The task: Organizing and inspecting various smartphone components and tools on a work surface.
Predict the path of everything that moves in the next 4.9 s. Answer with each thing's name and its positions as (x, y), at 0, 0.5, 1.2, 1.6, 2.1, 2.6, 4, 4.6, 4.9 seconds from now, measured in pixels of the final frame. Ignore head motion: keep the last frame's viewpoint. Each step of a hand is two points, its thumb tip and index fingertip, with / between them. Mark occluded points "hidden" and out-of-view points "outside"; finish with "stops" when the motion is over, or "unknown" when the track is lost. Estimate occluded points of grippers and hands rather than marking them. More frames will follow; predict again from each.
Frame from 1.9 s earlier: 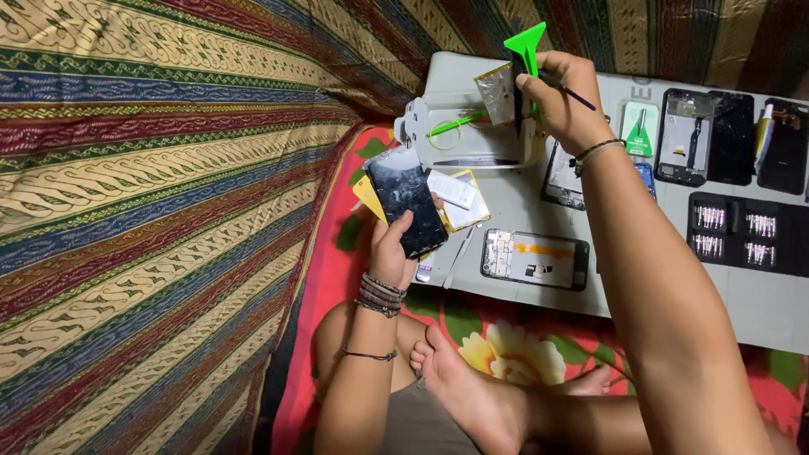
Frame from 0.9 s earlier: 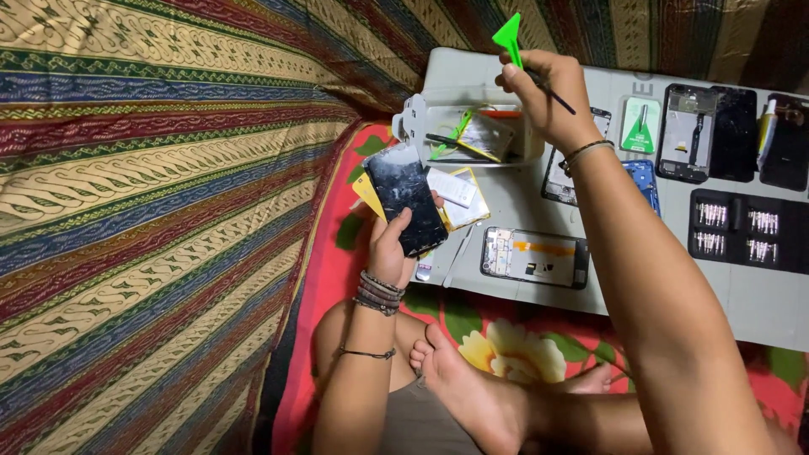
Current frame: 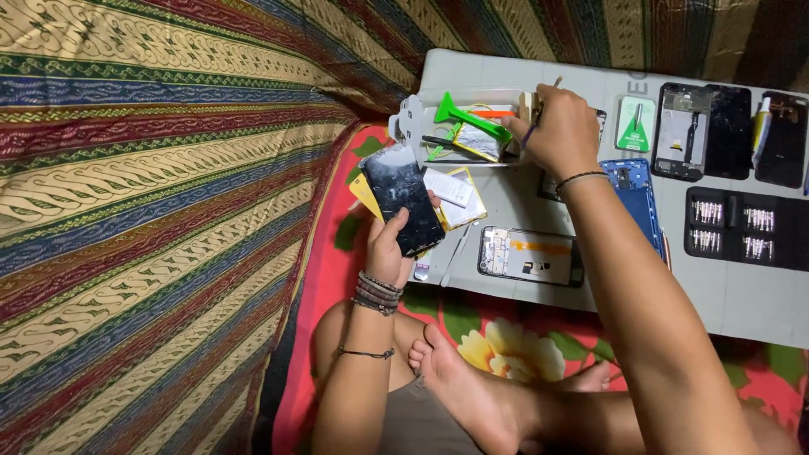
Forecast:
green plastic scraper: (469, 119) (469, 119) (469, 119) (469, 119) (465, 118) (469, 112) (475, 103) (480, 104) (480, 117)
thin dark-handled brush: (538, 114) (548, 117) (575, 124) (571, 113) (496, 124) (502, 128) (503, 139) (509, 139) (539, 125)
black tweezers: (458, 147) (458, 147) (458, 147) (458, 147) (458, 147) (458, 147) (458, 147) (470, 124) (473, 142)
beige plastic latch: (526, 107) (536, 108) (552, 116) (560, 96) stops
right hand: (511, 124)/(539, 107) (529, 111)/(547, 88) (543, 108)/(552, 97) (549, 107)/(571, 78) (482, 147)/(488, 118) (491, 139)/(490, 114) (493, 148)/(496, 127) (491, 139)/(496, 125) (528, 111)/(518, 95)

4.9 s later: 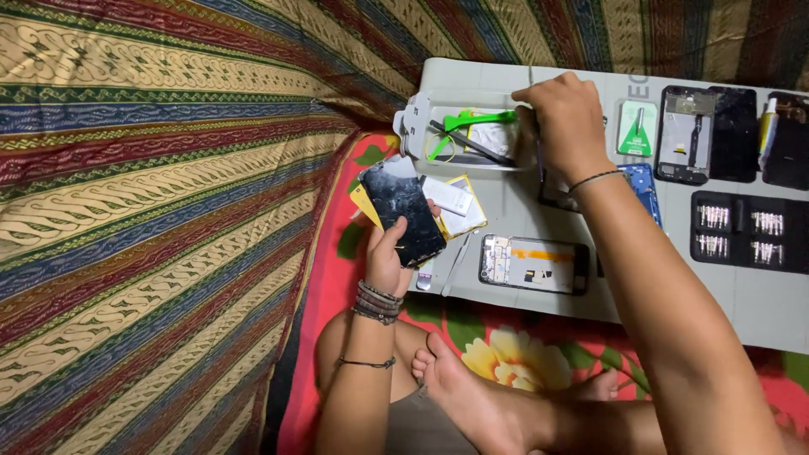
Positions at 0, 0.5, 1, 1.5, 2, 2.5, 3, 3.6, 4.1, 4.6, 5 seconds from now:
green plastic scraper: (480, 119) (480, 119) (471, 122) (468, 133) stops
thin dark-handled brush: (536, 130) (520, 136) (513, 141) (540, 112) (571, 148) (556, 108) (538, 130) (552, 151) (470, 178) (483, 188) (586, 199)
black tweezers: (470, 143) (470, 143) (468, 138) (467, 155) (467, 155) (467, 155) (467, 155) (467, 155) (439, 173) (446, 162) (468, 152)
beige plastic latch: (525, 133) (525, 133) (525, 133) (525, 133) (525, 133) (531, 108) (462, 116) stops
right hand: (524, 117)/(514, 101) (505, 131)/(503, 114) (501, 144)/(500, 117) (520, 105)/(515, 95) (556, 150)/(567, 128) (545, 113)/(536, 93) (517, 98)/(507, 86) (531, 141)/(525, 135) (458, 172)/(452, 162) (460, 167)/(466, 153) (572, 168)/(562, 146)

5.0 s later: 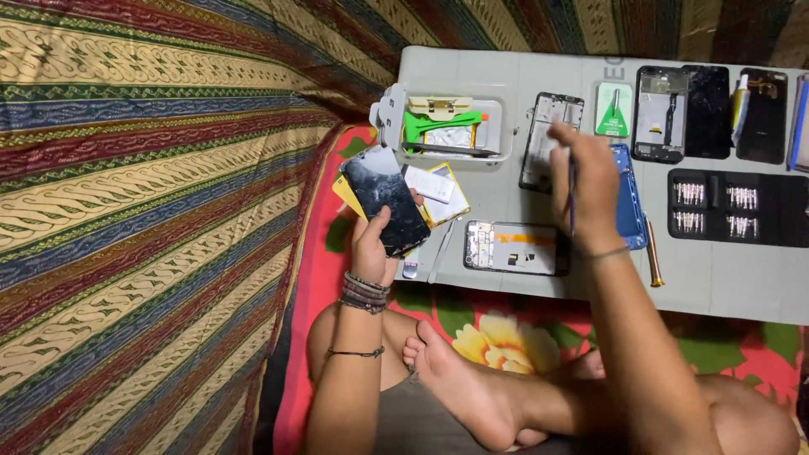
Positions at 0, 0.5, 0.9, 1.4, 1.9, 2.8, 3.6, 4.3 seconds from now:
thin dark-handled brush: (571, 183) (523, 207) (540, 217) (528, 208) (555, 220) (545, 180) (553, 188) (598, 190)
grey phone midframe: (550, 139) (550, 139) (550, 139) (550, 139) (550, 139) (558, 133) (563, 134) (591, 129)
right hand: (556, 153)/(546, 131) (512, 186)/(499, 163) (522, 191)/(510, 181) (514, 191)/(505, 178) (542, 202)/(534, 184) (516, 185)/(539, 159) (535, 176)/(555, 148) (592, 175)/(594, 149)

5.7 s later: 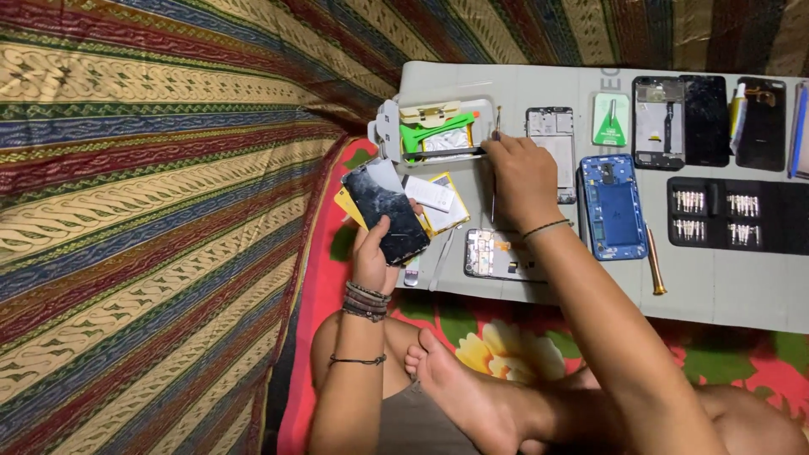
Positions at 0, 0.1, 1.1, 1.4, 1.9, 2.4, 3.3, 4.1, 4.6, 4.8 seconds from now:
thin dark-handled brush: (496, 164) (492, 170) (516, 137) (483, 132) (555, 153) (545, 183) (593, 182) (617, 191) (628, 197) (632, 198)
clear plastic box: (444, 130) (441, 132) (459, 79) (442, 84) stops
grey phone midframe: (552, 149) (552, 149) (552, 149) (552, 149) (552, 149) (545, 142) (577, 135) (570, 137) (560, 145) (559, 145)
right hand: (493, 159)/(483, 144) (492, 157)/(484, 157) (504, 123)/(503, 118) (480, 125)/(477, 119) (527, 161)/(543, 136) (532, 191)/(546, 166) (594, 164)/(584, 146) (594, 167)/(597, 150) stops

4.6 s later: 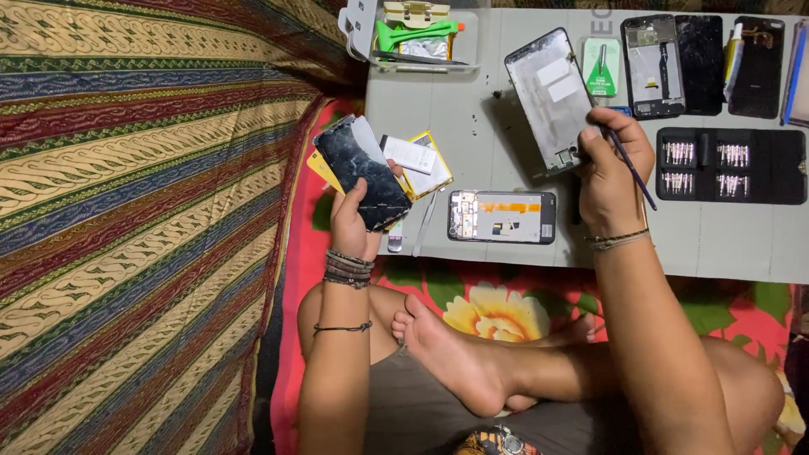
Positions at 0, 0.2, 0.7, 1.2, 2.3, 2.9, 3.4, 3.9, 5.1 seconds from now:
stack of black and yellow phone screens: (362, 173) (363, 173) (361, 172) (361, 173) (353, 185) (423, 85) (440, 26) (433, 29) (424, 28)
thin dark-handled brush: (624, 158) (629, 159) (569, 141) (461, 136) (405, 210) (501, 102) (505, 32) (491, 27) (515, 192)
grey phone midframe: (552, 100) (551, 99) (504, 112) (412, 96) stops
left hand: (362, 180)/(364, 158) (363, 180)/(365, 157) (363, 180)/(367, 159) (363, 180)/(368, 160) (338, 178)/(356, 160) (353, 186)/(361, 163) (368, 182)/(373, 164) (370, 184)/(375, 167) (386, 185)/(382, 169)
right hand: (585, 129)/(595, 114) (585, 128)/(594, 113) (546, 137)/(540, 120) (444, 113)/(445, 123) (388, 200)/(394, 170) (478, 94)/(484, 60) (496, 27)/outside (482, 25)/outside (500, 180)/(489, 156)

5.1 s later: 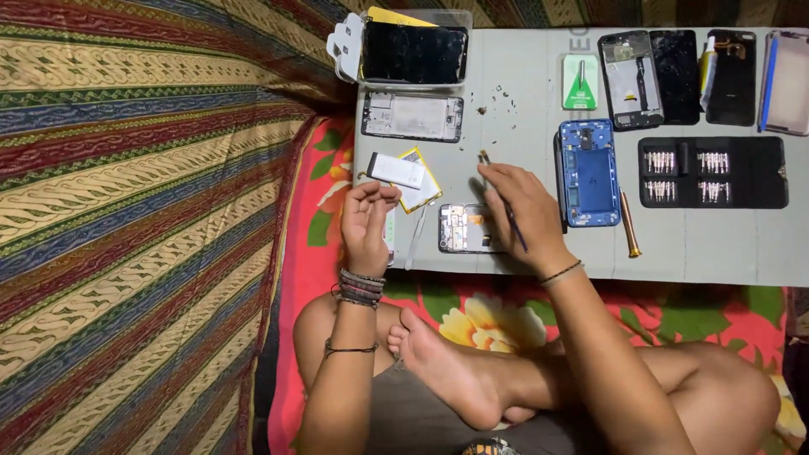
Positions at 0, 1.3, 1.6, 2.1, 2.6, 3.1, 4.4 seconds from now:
thin dark-handled brush: (504, 202) (490, 170) (494, 168) stops
grey phone midframe: (412, 116) (412, 116) (412, 116) (408, 115) (395, 113) (348, 84) (401, 111)
left hand: (380, 201)/(376, 185) (371, 194)/(376, 185) (370, 148)/(357, 127) (386, 124)/(357, 107) (373, 132)/(353, 124) (330, 122)/(318, 113) (387, 178)/(387, 156)
right hand: (490, 192)/(478, 168) (479, 161)/(464, 142) (479, 162)/(465, 142) (474, 163)/(468, 140) stops

